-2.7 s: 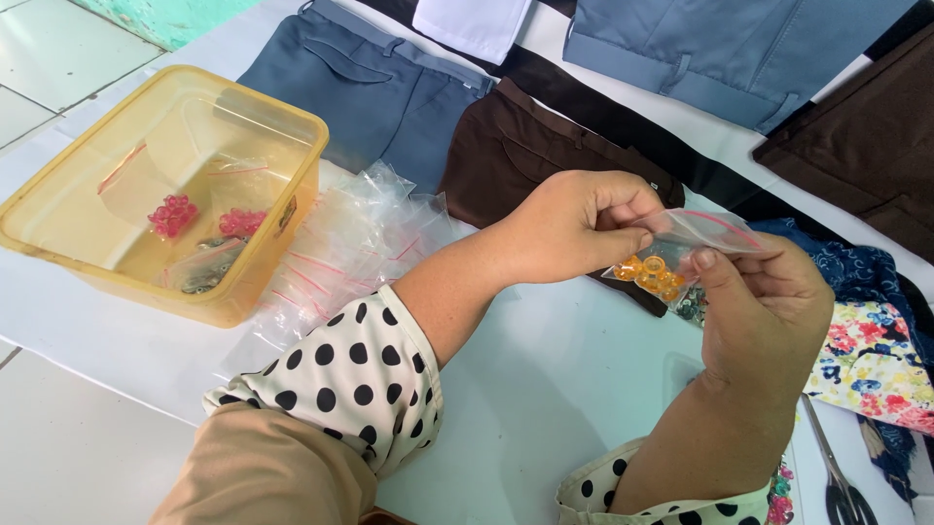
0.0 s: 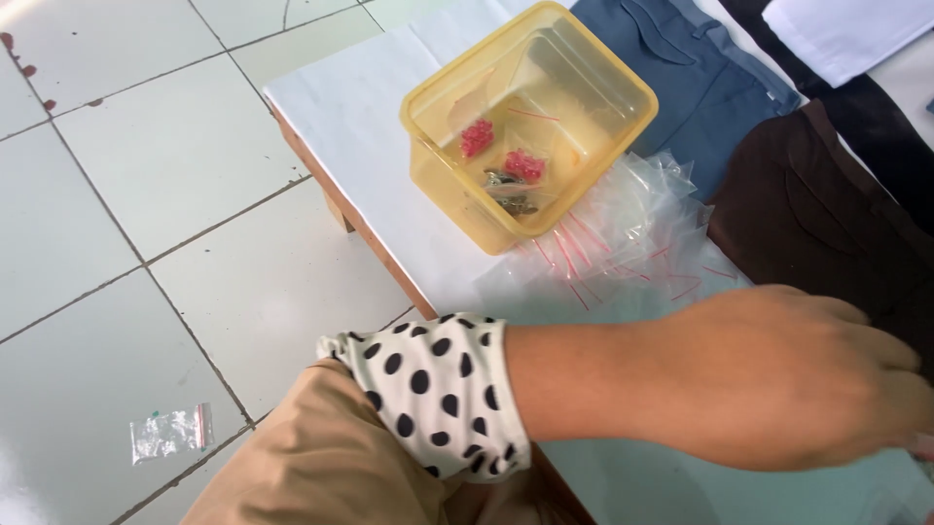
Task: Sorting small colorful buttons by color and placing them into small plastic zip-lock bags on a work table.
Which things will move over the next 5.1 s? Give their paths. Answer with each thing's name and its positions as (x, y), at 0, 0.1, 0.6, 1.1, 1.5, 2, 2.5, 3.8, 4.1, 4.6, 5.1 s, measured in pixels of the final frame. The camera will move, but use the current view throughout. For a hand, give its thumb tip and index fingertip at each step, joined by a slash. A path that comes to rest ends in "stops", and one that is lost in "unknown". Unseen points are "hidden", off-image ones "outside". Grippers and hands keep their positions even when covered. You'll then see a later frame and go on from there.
orange button: hidden hidden hidden hidden hidden hidden hidden outside (842, 502) hidden hidden
left hand: (864, 422)/(849, 415) (796, 351)/(796, 333) (551, 197)/(559, 171) (625, 469)/(636, 449) outside outside outside outside (824, 491)/(839, 498) (766, 477)/(769, 466) outside

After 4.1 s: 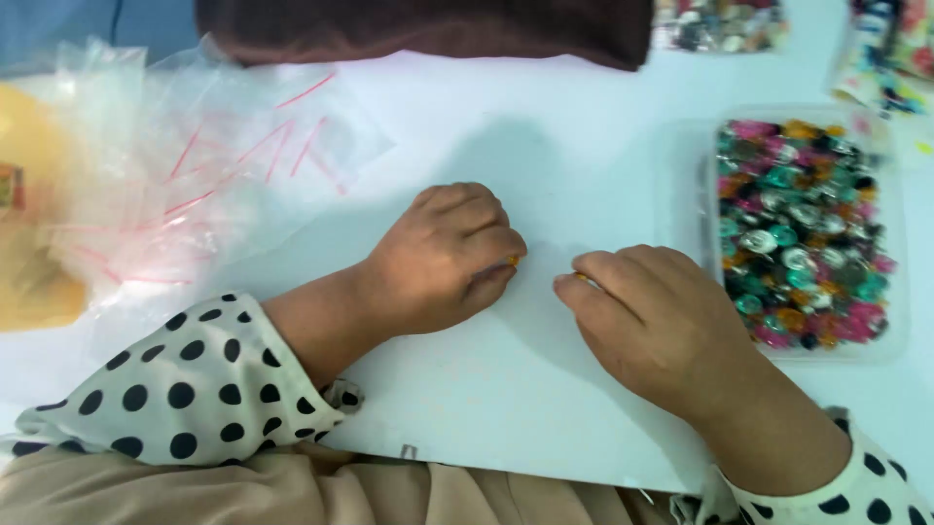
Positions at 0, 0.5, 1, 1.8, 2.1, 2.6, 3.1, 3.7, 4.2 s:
orange button: (515, 260) hidden hidden hidden hidden hidden hidden hidden (479, 257)
orange button: (581, 276) hidden hidden hidden hidden hidden hidden hidden (500, 252)
orange button: hidden hidden hidden hidden hidden hidden hidden (613, 276) (463, 232)
left hand: (508, 258)/(515, 256) (490, 274)/(489, 260) (603, 265)/(616, 253) (706, 232)/(702, 260) (702, 249)/(706, 268) (711, 209)/(732, 225) (754, 262)/(767, 287) (597, 260)/(585, 270) (455, 235)/(443, 231)
right hand: (579, 286)/(568, 281) (506, 269)/(506, 265) (837, 227)/(816, 200) (817, 275)/(814, 261) (781, 310)/(760, 286) (823, 261)/(789, 250) (850, 229)/(837, 215) (765, 242)/(773, 236) (492, 223)/(487, 223)

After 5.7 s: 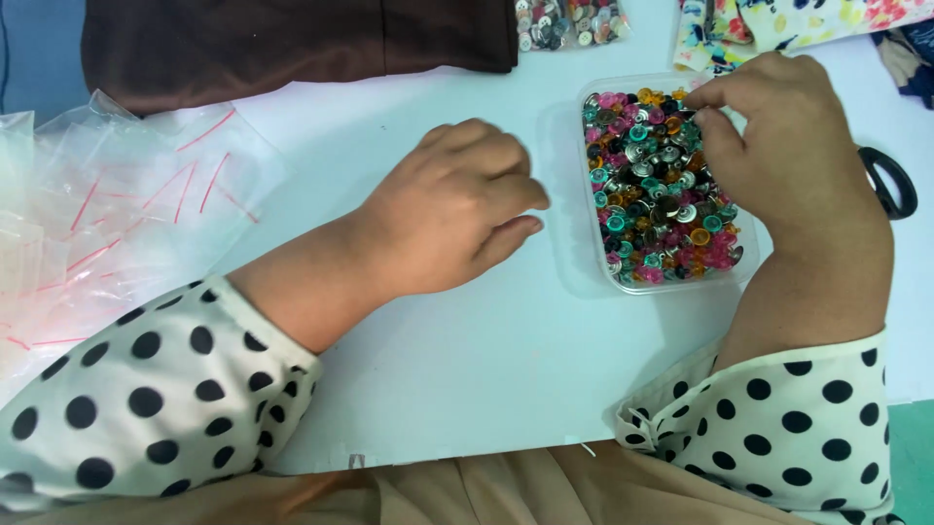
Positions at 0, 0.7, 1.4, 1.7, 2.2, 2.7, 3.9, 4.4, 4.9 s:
orange button: hidden hidden hidden (369, 224) (370, 247) (371, 269) hidden hidden (358, 275)
orange button: hidden hidden (681, 100) (499, 239) (425, 272) (413, 279) stops
orange button: hidden hidden hidden hidden hidden hidden hidden (676, 182) (620, 212)
left hand: (532, 219)/(532, 203) (612, 90)/(644, 86) (564, 91)/(577, 101) (351, 220)/(353, 220) (317, 233)/(331, 245) (359, 254)/(354, 247) (593, 209)/(600, 224) (615, 199)/(615, 217) (314, 246)/(320, 252)
right hand: (710, 115)/(698, 95) (676, 128)/(672, 112) (688, 103)/(694, 92) (490, 237)/(491, 231) (407, 266)/(403, 259) (683, 189)/(679, 160) (688, 223)/(678, 217) (680, 191)/(680, 171) (611, 236)/(625, 203)

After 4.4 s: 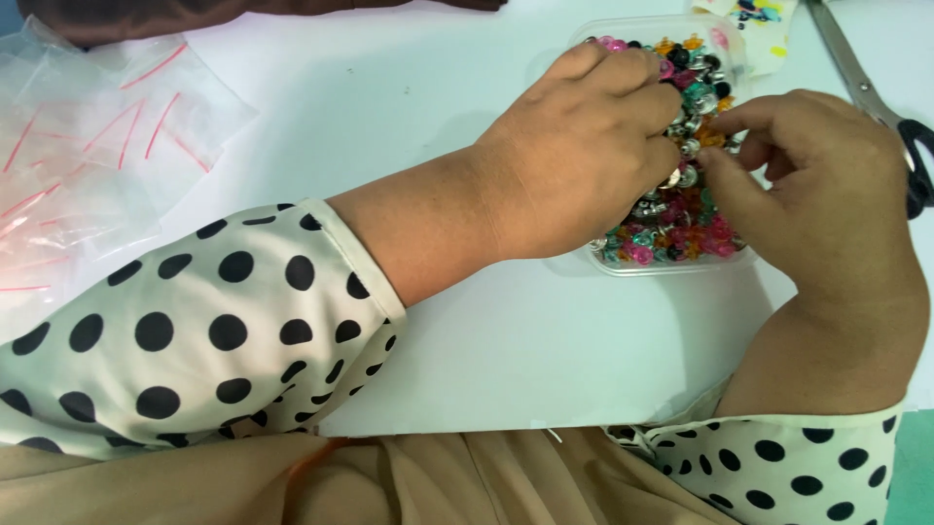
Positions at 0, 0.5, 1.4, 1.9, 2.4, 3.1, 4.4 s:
orange button: hidden (323, 200) (367, 236) stops
orange button: (711, 139) (649, 171) (392, 200) (385, 210) stops
left hand: (636, 152)/(634, 174) (295, 192)/(302, 199) (296, 217)/(296, 246) (310, 213)/(322, 212) (316, 219)/(326, 206) (302, 195)/(320, 186) (588, 141)/(613, 162)
right hand: (714, 149)/(717, 125) (628, 198)/(648, 159) (375, 201)/(366, 188) (399, 196)/(367, 183) (430, 183)/(400, 169) (725, 99)/(701, 81) (689, 116)/(686, 120)

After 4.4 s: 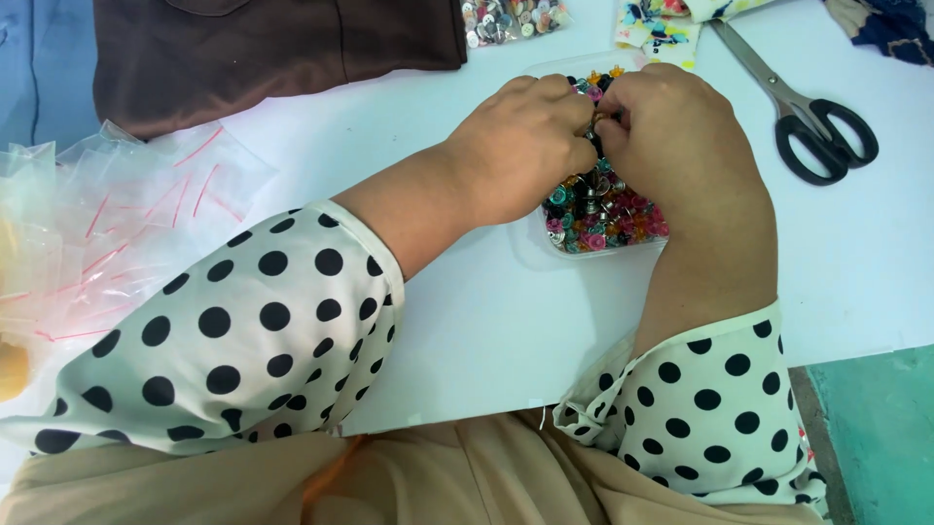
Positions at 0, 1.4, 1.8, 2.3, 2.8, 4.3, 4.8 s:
left hand: (539, 155)/(562, 169) (306, 237)/(310, 244) (283, 246)/(289, 263) (293, 245)/(298, 260) (309, 252)/(301, 244) (349, 287)/(345, 238) (286, 285)/(304, 269)
right hand: (617, 124)/(617, 128) (374, 257)/(369, 249) (376, 255)/(376, 252) (383, 258)/(384, 252) (391, 230)/(363, 215) (388, 280)/(363, 218) (363, 256)/(366, 206)

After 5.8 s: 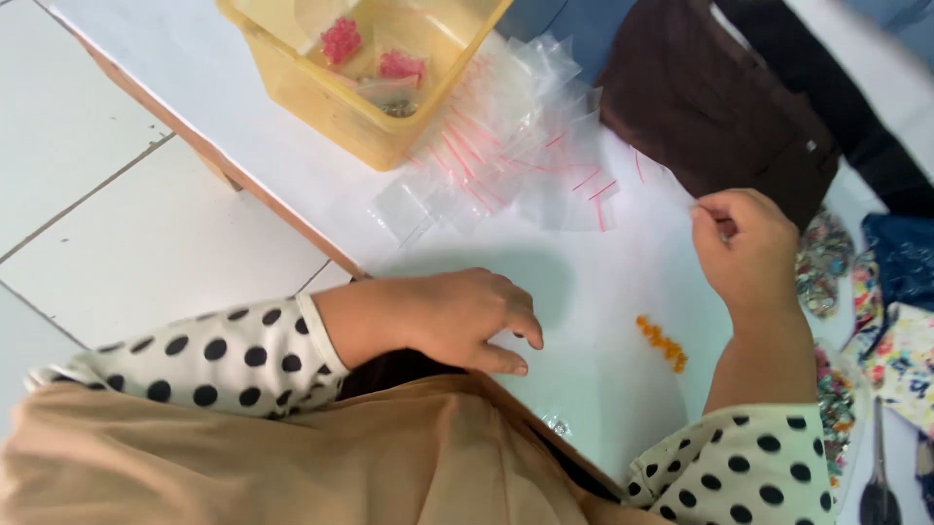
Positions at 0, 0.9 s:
empty clear zip bag: (664, 175) outside
left hand: (521, 370)/(536, 350) outside
right hand: (705, 212)/(700, 207) outside

